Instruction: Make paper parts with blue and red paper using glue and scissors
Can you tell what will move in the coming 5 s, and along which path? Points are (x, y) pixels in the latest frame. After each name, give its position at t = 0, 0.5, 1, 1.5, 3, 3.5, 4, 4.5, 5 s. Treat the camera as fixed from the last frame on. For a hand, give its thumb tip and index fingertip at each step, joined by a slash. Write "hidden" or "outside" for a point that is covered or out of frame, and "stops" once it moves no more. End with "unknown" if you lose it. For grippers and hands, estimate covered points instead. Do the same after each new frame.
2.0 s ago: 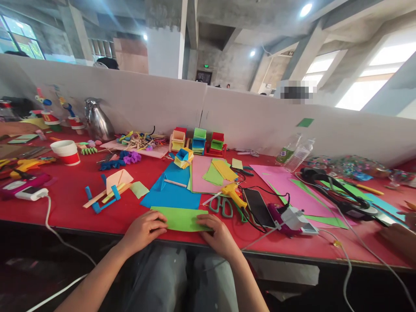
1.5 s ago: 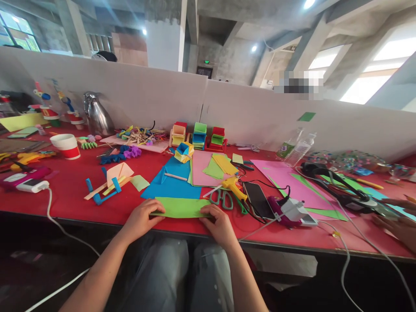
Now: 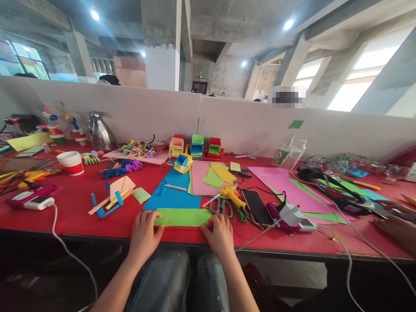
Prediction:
left hand: (158, 222)/(162, 218) (192, 250)/(194, 226) (189, 251)/(193, 226) (185, 249)/(188, 226) (171, 223)/(171, 228) (160, 218)/(160, 222) (174, 227)/(189, 218) (187, 243)/(190, 221) (182, 245)/(185, 221)
right hand: (205, 225)/(208, 226) (206, 225)/(209, 228) (214, 225)/(214, 226) (196, 239)/(189, 228) (197, 223)/(196, 226) (201, 217)/(206, 225) (202, 220)/(208, 224) (209, 220)/(212, 225) (194, 228)/(189, 224)

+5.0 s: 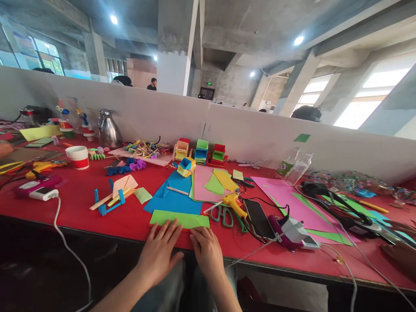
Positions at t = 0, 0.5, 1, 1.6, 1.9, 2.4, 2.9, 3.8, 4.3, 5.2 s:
left hand: (179, 251)/(184, 227) (172, 250)/(172, 229) (165, 238)/(170, 232) (164, 224)/(163, 230) (166, 225)/(171, 226) (185, 254)/(185, 230) (179, 252)/(185, 232) (170, 221)/(172, 225) (166, 218)/(167, 220) (176, 240)/(180, 227)
right hand: (193, 235)/(188, 230) (185, 236)/(181, 228) (203, 240)/(198, 235) (201, 230)/(204, 236) (202, 230)/(206, 234) (208, 230)/(210, 232) (185, 240)/(179, 229) (200, 227)/(198, 232) (201, 225)/(205, 231) (192, 236)/(183, 226)

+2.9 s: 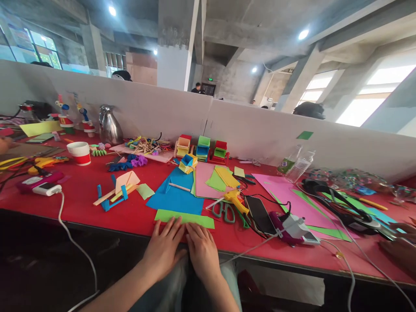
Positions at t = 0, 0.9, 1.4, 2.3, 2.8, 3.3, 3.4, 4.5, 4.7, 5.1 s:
left hand: (181, 247)/(187, 227) (173, 217)/(174, 221) (168, 214)/(169, 215) (178, 235)/(182, 222) (175, 234)/(182, 222) (170, 222)/(173, 224) (170, 220)/(170, 224) (176, 232)/(186, 220) (177, 233)/(185, 220) (168, 223)/(174, 221)
right hand: (187, 235)/(182, 225) (202, 223)/(200, 228) (203, 221)/(206, 226) (193, 232)/(185, 222) (195, 234)/(190, 224) (206, 229)/(203, 228) (207, 226)/(203, 229) (193, 231)/(188, 222) (200, 231)/(191, 223) (210, 230)/(204, 226)

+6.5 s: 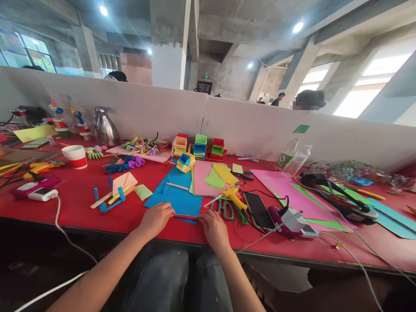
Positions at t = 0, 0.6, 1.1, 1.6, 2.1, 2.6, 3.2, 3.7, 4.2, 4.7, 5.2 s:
green and red paper strip: (187, 218) (186, 215) (190, 213) (195, 205) (202, 206) (195, 192) (193, 180) (188, 175) (193, 181) (185, 168) (186, 168)
yellow hot glue gun: (233, 196) (233, 196) (233, 196) (233, 196) (233, 196) (233, 196) (232, 190) (232, 183) (223, 183) stops
left hand: (173, 213)/(174, 216) (173, 211)/(175, 215) (185, 212)/(185, 217) (191, 210)/(188, 218) (187, 221)/(183, 231) (197, 192)/(195, 199) (194, 176)/(196, 181) (189, 173)/(191, 176) (196, 180)/(196, 185) (190, 174)/(191, 170) (189, 170)/(189, 172)
right hand: (202, 217)/(198, 220) (202, 217)/(199, 219) (202, 210)/(199, 213) (192, 204)/(191, 210) (207, 196)/(208, 203) (198, 183)/(196, 181) (234, 194)/(236, 189) (235, 193)/(235, 186) (211, 163)/(212, 162) (203, 168)/(206, 171) (190, 184)/(191, 185)

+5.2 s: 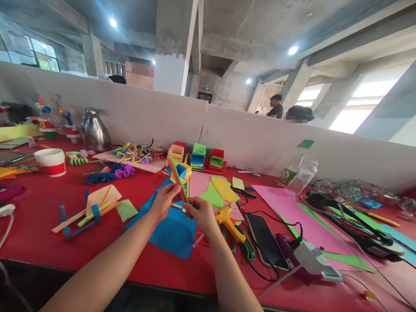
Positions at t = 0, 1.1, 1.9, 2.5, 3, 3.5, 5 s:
green and red paper strip: (179, 184) (188, 208) (189, 211) (189, 209) (189, 207) (187, 203) (181, 193)
yellow hot glue gun: (228, 221) (220, 192) (218, 191) (214, 194) (210, 202) (206, 208) (197, 225)
left hand: (181, 187)/(181, 188) (191, 200)/(192, 198) (192, 205)/(195, 195) (191, 203)/(194, 192) (191, 202)/(194, 191) (189, 199)/(193, 190) (183, 191)/(185, 180)
right hand: (182, 203)/(183, 204) (210, 200)/(208, 200) (210, 195)/(210, 207) (209, 198)/(210, 209) (205, 205)/(206, 216) (201, 213)/(202, 221) (193, 232)/(199, 244)

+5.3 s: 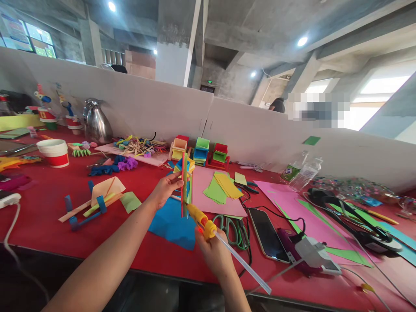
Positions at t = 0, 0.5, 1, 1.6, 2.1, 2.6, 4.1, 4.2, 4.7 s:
green and red paper strip: (185, 185) (181, 180) (177, 176) (184, 183) (186, 184) (179, 177) stops
yellow hot glue gun: (203, 222) (201, 224) (213, 221) (226, 200) (226, 206) stops
left hand: (187, 181)/(187, 171) (181, 177)/(181, 168) (177, 173)/(177, 164) (185, 180)/(185, 170) (186, 180)/(186, 171) (180, 176)/(175, 168) (187, 183)/(187, 180) stops
right hand: (198, 227)/(201, 238) (197, 231)/(202, 241) (210, 228)/(211, 230) (223, 206)/(230, 199) (194, 186)/(191, 186) (185, 202)/(188, 201) (189, 198)/(192, 191) (189, 198)/(192, 191) (186, 199)/(189, 204)

